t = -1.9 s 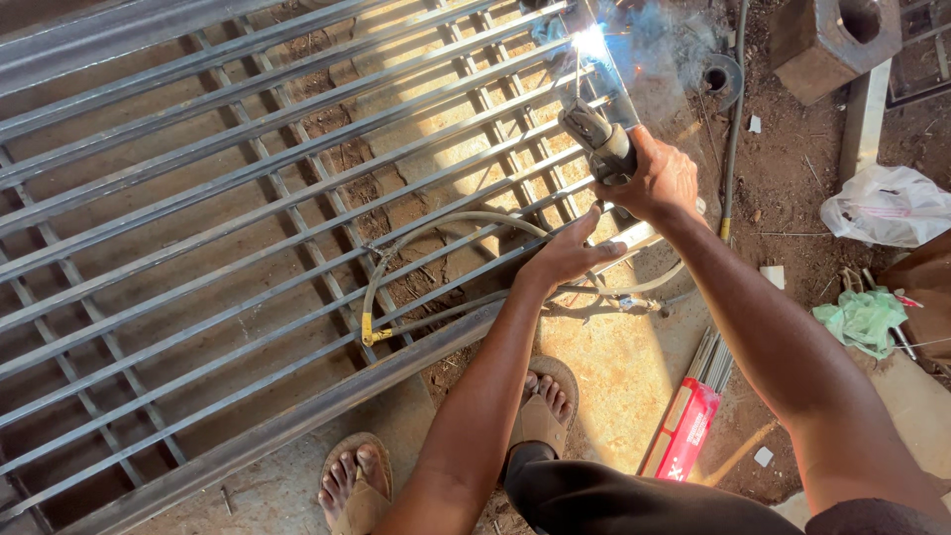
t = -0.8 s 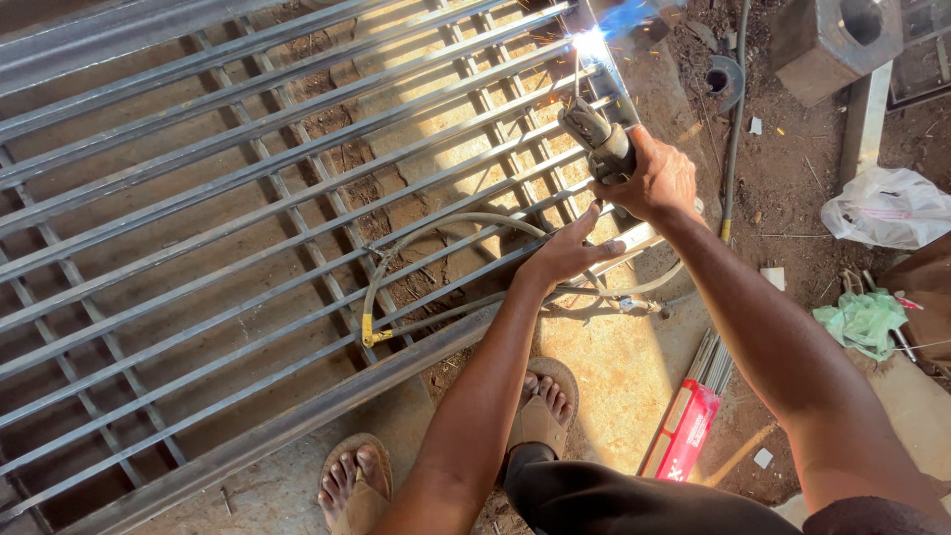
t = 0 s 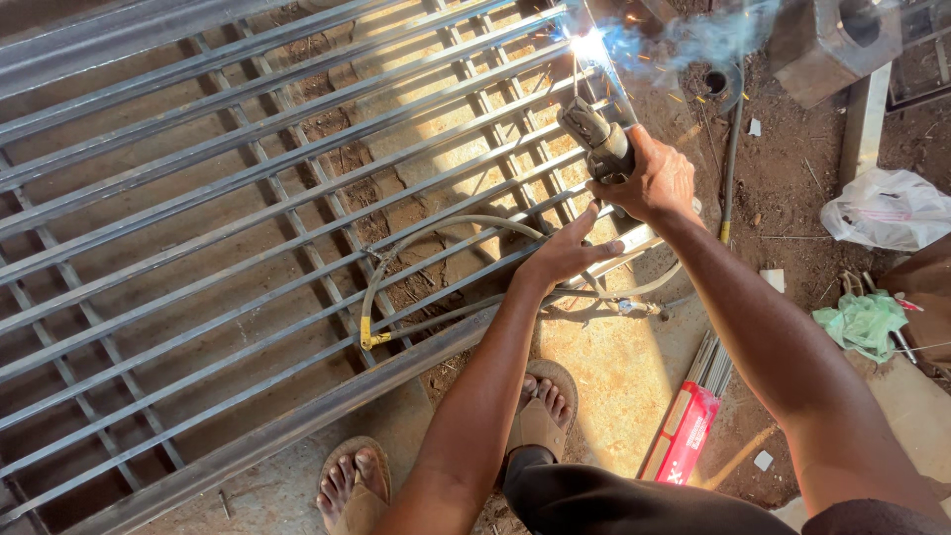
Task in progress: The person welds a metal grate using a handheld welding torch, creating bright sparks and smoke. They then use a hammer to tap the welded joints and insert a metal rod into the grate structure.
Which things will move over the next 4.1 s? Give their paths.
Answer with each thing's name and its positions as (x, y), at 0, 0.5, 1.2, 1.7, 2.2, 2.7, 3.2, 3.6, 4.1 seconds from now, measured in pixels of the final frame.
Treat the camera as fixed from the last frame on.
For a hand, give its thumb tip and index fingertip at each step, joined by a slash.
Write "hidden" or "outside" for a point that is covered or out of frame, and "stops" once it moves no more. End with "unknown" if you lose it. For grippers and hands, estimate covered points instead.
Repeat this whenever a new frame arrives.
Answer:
welding torch (electrode holder): (599, 143) (604, 140) (599, 154) (613, 129) (616, 128) (617, 125) (626, 126) (629, 182) (620, 175)
left hand: (624, 245)/(591, 206) (622, 243)/(590, 204) (616, 255)/(586, 209) (614, 254)/(589, 205) (611, 254)/(586, 208) (610, 253)/(586, 206) (607, 251)/(583, 207) (599, 265)/(583, 218) (599, 269)/(585, 221)
right hand: (591, 185)/(620, 144) (591, 181)/(625, 147) (595, 194)/(619, 152) (599, 175)/(632, 138) (600, 177)/(635, 140) (599, 174)/(633, 138) (602, 176)/(637, 137) (620, 216)/(645, 187) (610, 211)/(637, 176)

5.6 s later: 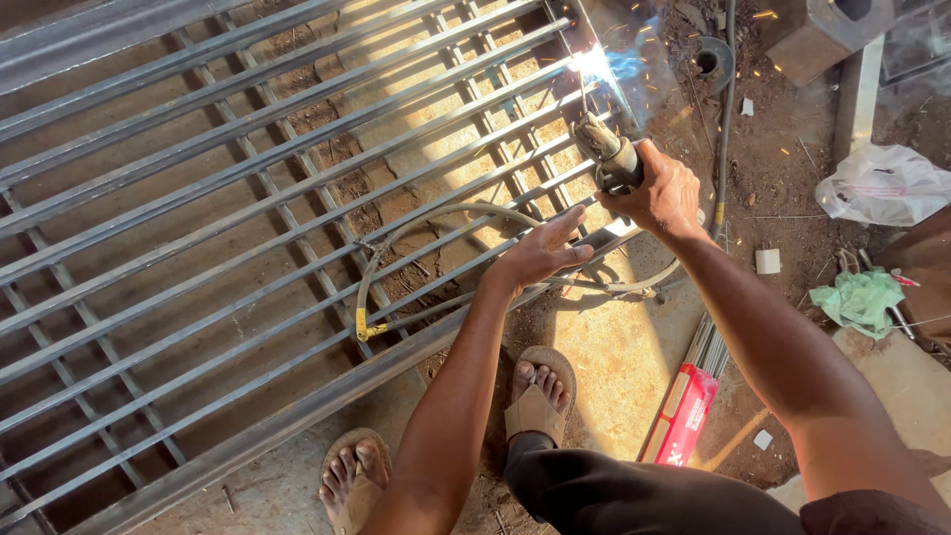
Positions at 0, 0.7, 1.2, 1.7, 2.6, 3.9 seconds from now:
welding torch (electrode holder): (611, 153) (608, 151) (610, 180) (631, 176) stops
right hand: (600, 194)/(627, 158) (598, 190)/(627, 157) (607, 218)/(627, 178) (616, 219)/(647, 186) stops

